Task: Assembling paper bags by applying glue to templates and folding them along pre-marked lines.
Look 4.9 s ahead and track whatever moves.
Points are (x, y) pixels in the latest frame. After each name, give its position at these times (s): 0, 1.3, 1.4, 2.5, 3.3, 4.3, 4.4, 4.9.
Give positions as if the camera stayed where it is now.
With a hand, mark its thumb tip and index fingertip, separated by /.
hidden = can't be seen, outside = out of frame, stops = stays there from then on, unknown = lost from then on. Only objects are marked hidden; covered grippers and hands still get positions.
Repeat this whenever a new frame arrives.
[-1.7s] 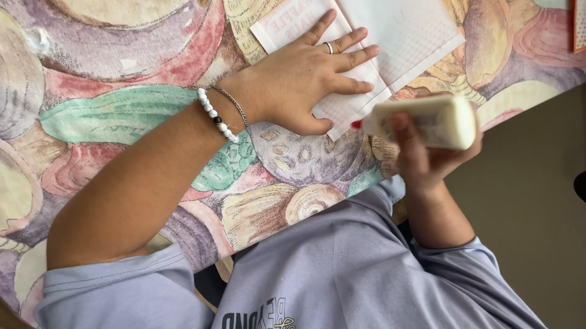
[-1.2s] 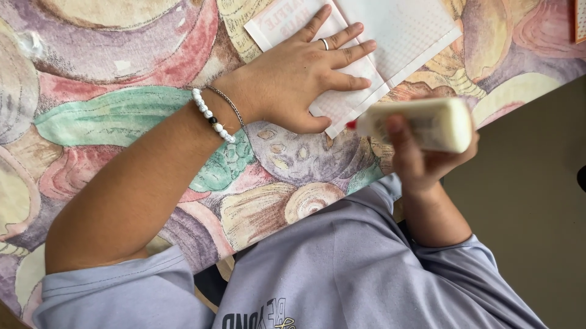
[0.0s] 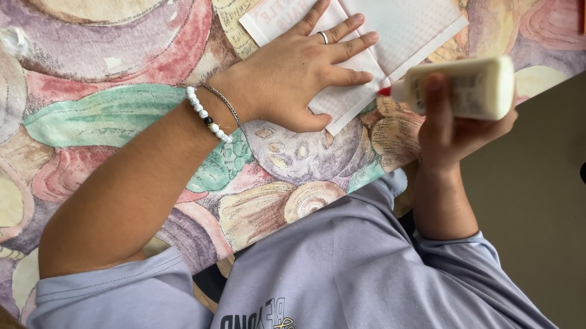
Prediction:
white glue bottle with red nozzle: (455, 89) (432, 109) (468, 80) (545, 58) (471, 124) (430, 132) (433, 131) (459, 122)
orange and white paper bag template: (364, 41) (364, 41) (364, 41) (340, 55) (384, 46) (382, 63) stops
left hand: (326, 122)/(371, 80) (326, 121)/(371, 80) (327, 121)/(372, 79) (346, 138)/(373, 88) (362, 121)/(384, 88) (350, 124)/(374, 89) stops
right hand: (431, 85)/(506, 97) (413, 102)/(494, 120) (448, 75)/(509, 83) outside/(525, 53) (455, 115)/(470, 108) (402, 120)/(467, 134) (406, 118)/(466, 133) (434, 109)/(481, 119)

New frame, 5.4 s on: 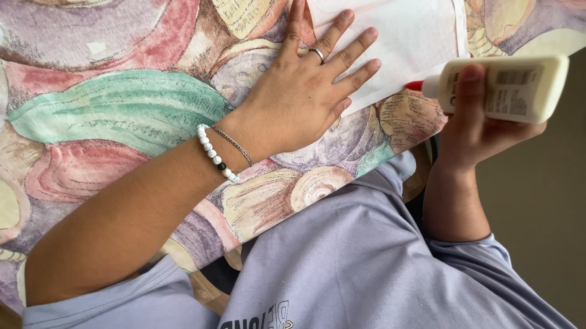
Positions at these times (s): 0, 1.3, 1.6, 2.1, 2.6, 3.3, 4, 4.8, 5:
white glue bottle with red nozzle: (496, 88) (505, 85) (539, 66) (539, 67) (545, 68) (500, 87) (489, 92) (547, 66) (515, 83)
right hand: (468, 75)/(531, 92) (484, 69)/(542, 85) (524, 49)/(576, 69) (524, 50)/(572, 70) (537, 49)/(584, 67) (481, 69)/(544, 87) (466, 73)/(519, 83) (537, 50)/(585, 69) (497, 66)/(553, 83)

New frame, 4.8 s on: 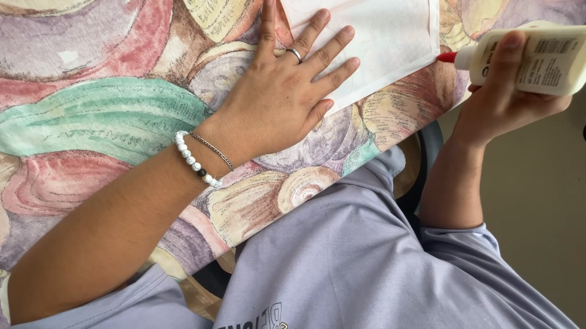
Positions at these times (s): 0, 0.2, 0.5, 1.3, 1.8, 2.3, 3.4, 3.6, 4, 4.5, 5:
white glue bottle with red nozzle: (523, 59) (491, 77) (530, 47) (526, 5) stops
orange and white paper bag template: (361, 32) (361, 32) (361, 32) (357, 49) (379, 50) (395, 143) (392, 71) (399, 89) (395, 95) (392, 95) (381, 96)
left hand: (335, 104)/(360, 62) (335, 104)/(361, 63) (333, 104)/(357, 64) (320, 104)/(333, 102) (323, 115)/(336, 103) (330, 30)/(336, 70) (359, 103)/(359, 46) (365, 66)/(365, 40) (366, 76)/(363, 50) (355, 68)/(360, 50) (342, 59)/(348, 41)
right hand: (513, 43)/(560, 61) (475, 61)/(529, 76) (528, 27)/(551, 45) (411, 3)/outside (402, 42)/outside (481, 69)/(420, 84) (432, 58)/outside (426, 83)/outside (438, 69)/outside (442, 80)/outside (436, 80)/outside

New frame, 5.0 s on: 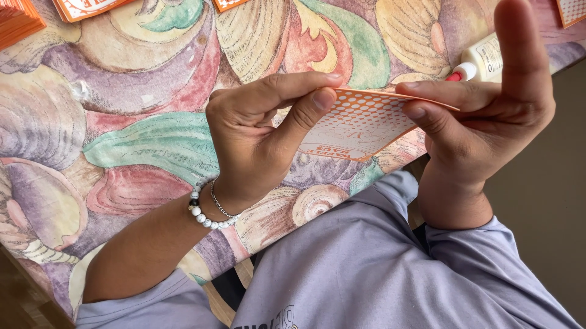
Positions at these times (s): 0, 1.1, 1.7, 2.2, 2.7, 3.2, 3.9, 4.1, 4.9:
orange and white paper bag template: (366, 119) (360, 69) (369, 99) (376, 94) (372, 104) (358, 104) (346, 110) stops
left hand: (329, 93)/(333, 81) (272, 51)/(280, 41) (319, 74)/(314, 66) (316, 72)/(315, 60) (311, 65)/(311, 64) (316, 156)/(317, 103) (305, 162)/(302, 110) (302, 163)/(299, 110) (301, 167)/(300, 112)
right hand: (411, 108)/(495, 23) (416, 107)/(481, 35) (446, 92)/(523, 30) (462, 82)/(520, 25) (456, 66)/(491, 28) (381, 49)/(385, 37) (356, 75)/(346, 73) (364, 72)/(351, 69) (361, 69)/(338, 72)

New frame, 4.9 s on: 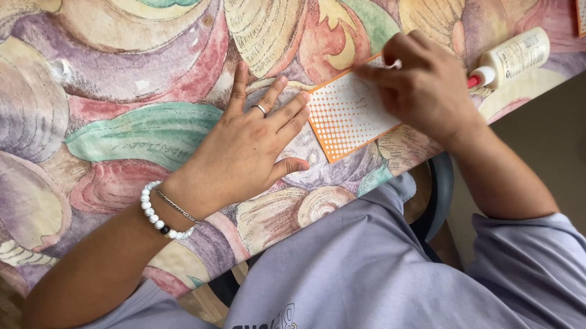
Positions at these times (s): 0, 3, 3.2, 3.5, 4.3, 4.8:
stack of folded orange and white paper bags: (581, 16) hidden outside outside outside outside
left hand: (311, 168)/(312, 109) (391, 75)/(385, 21) (425, 9)/outside (387, 18)/outside outside/(372, 4) outside/(377, 1)

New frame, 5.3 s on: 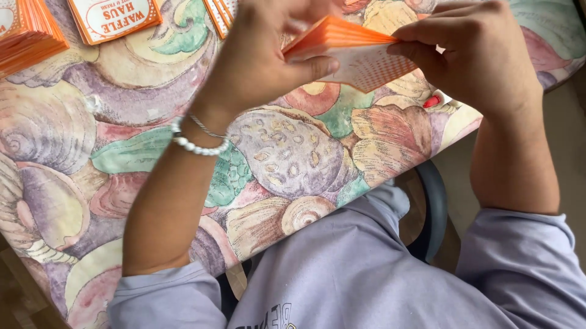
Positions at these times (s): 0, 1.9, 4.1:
stack of folded orange and white paper bags: (353, 53) outside outside
left hand: (344, 54)/(348, 27) outside (209, 25)/outside

